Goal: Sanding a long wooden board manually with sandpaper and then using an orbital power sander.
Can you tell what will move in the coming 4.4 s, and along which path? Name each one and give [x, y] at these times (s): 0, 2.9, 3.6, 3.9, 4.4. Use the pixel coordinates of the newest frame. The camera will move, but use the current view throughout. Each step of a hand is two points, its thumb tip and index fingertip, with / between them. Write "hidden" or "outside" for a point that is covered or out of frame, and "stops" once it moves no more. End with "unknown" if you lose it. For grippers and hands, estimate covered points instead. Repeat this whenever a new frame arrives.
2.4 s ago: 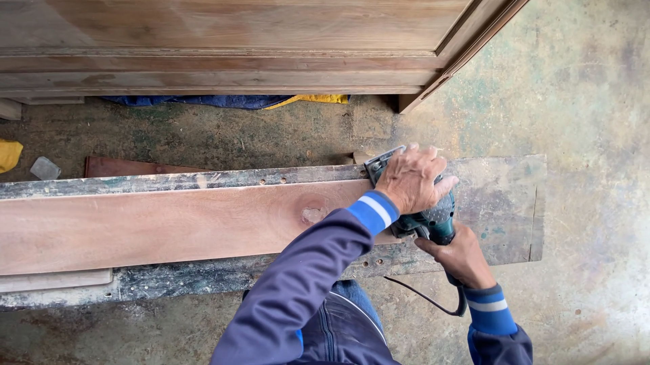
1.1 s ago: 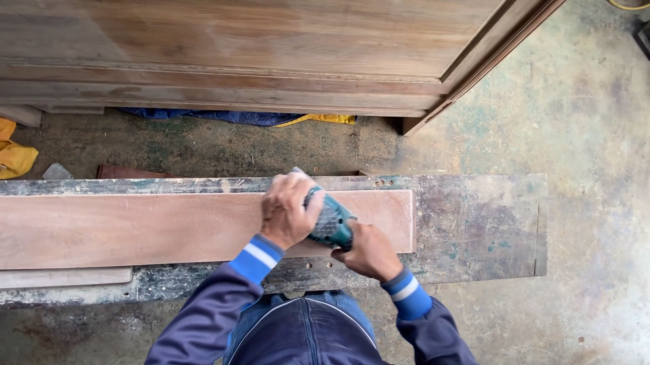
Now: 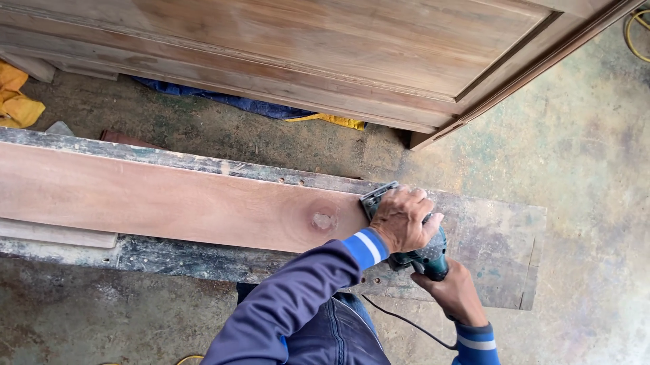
teal orbital power sander: [414, 236] [344, 209] [176, 195] [110, 181] [124, 186]
left hand: [440, 218]/[427, 211] [335, 188]/[321, 206] [124, 155]/[144, 169] [52, 135]/[78, 152] [61, 144]/[82, 158]
right hand: [415, 278]/[427, 269] [380, 231]/[387, 211] [217, 214]/[226, 197] [152, 205]/[162, 186] [169, 209]/[176, 188]

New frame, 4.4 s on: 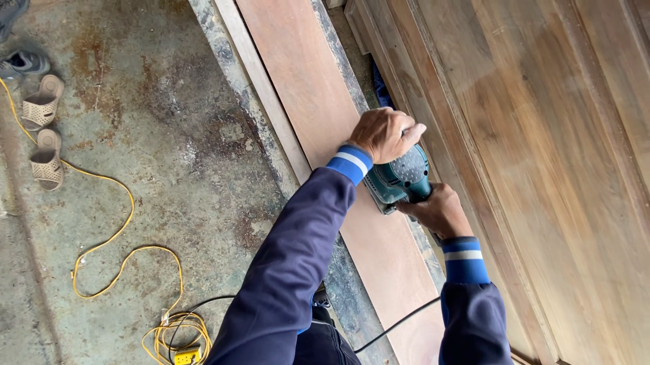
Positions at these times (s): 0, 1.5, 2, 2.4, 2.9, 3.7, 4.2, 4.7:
teal orbital power sander: [400, 170] [444, 301] [409, 214] [395, 168] [377, 215] outside outside hidden
left hand: [424, 125]/[407, 134] [480, 280]/[458, 276] [440, 176]/[425, 177] [418, 122]/[407, 129] [395, 177]/[382, 181] [395, 320]/[407, 287] [393, 321]/[409, 286] [333, 302]/[333, 279]
right hand: [400, 209]/[412, 200] [441, 334]/[453, 330] [408, 244]/[421, 246] [390, 202]/[403, 199] [374, 251]/[388, 237] outside outside unknown

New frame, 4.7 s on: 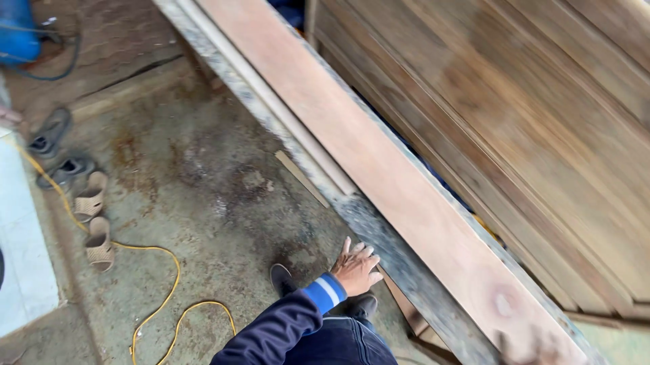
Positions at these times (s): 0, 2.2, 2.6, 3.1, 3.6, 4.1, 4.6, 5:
light blue-gray folded sandpaper: hidden hidden hidden hidden outside outside [196, 131] [258, 184]
brownish folded sandpaper: hidden outside outside outside hidden hidden hidden [277, 229]

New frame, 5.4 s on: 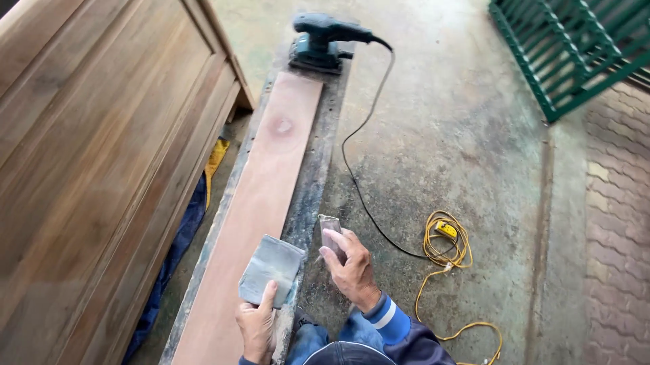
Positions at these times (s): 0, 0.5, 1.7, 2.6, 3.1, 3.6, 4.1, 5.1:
light blue-gray folded sandpaper: [271, 271] [217, 271] [243, 267] [245, 266] [246, 266] [244, 263] [246, 260] [237, 287]
brownish folded sandpaper: [331, 234] [288, 190] [279, 131] [303, 123] [317, 121] [317, 117] [312, 105] [290, 149]
left hand: [275, 284]/[273, 278] [230, 280]/[224, 283] [267, 271]/[245, 250] [271, 269]/[249, 248] [271, 268]/[249, 248] [270, 267]/[248, 246] [269, 262]/[248, 241] [265, 285]/[240, 267]
right hand: [322, 250]/[326, 232] [287, 193]/[281, 179] [260, 126]/[256, 116] [286, 119]/[282, 120] [302, 116]/[298, 115] [301, 120]/[298, 115] [295, 109]/[294, 103] [273, 153]/[265, 149]

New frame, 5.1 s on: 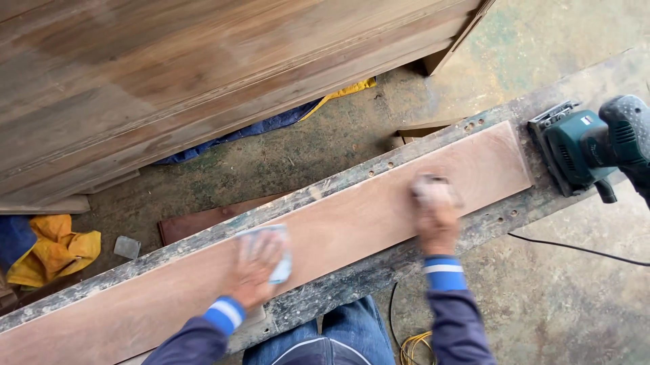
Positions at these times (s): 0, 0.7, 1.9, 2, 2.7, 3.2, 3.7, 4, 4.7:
light blue-gray folded sandpaper: [265, 252] [348, 220] [253, 246] [214, 265] [193, 265] [193, 264] [243, 254] [381, 196] [416, 189]
brownish folded sandpaper: [433, 191] [473, 183] [313, 210] [373, 199] [343, 199] [374, 192] [419, 194] [471, 178] [502, 167]
left hand: [284, 277]/[283, 242] [361, 242]/[367, 211] [259, 270]/[269, 241] [225, 283]/[233, 256] [208, 289]/[212, 256] [206, 286]/[213, 255] [252, 274]/[260, 244] [381, 219]/[401, 190] [423, 216]/[437, 183]
right hand: [421, 195]/[420, 184] [458, 191]/[470, 179] [321, 220]/[322, 203] [363, 205]/[360, 193] [334, 199]/[346, 187] [359, 192]/[367, 187] [405, 203]/[416, 190] [458, 186]/[470, 173] [488, 173]/[502, 161]

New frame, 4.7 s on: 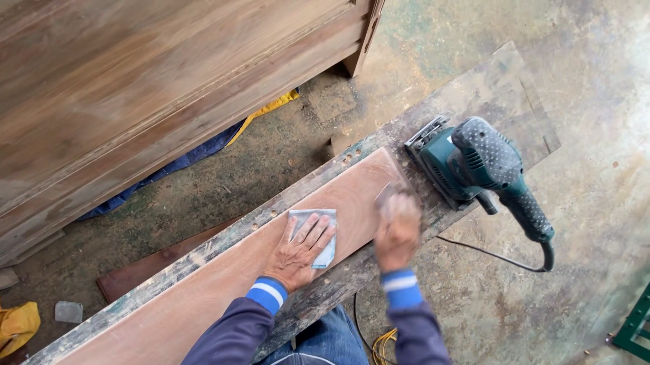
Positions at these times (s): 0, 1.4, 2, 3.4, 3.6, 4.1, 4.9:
light blue-gray folded sandpaper: [314, 236] [314, 235] [377, 202] [216, 293] [220, 292] [222, 290] [235, 281]
brownish folded sandpaper: [394, 201] [363, 221] [432, 212] [281, 265] [340, 209] [306, 213] [362, 211]
left hand: [325, 262]/[332, 228] [326, 261]/[332, 225] [376, 222]/[395, 191] [221, 315]/[235, 288] [221, 312]/[237, 287] [225, 310]/[240, 285] [238, 300]/[253, 273]
right hand: [382, 208]/[393, 195] [351, 230]/[360, 213] [432, 219]/[426, 220] [272, 283]/[278, 263] [330, 220]/[328, 216] [297, 226]/[300, 209] [352, 219]/[364, 203]

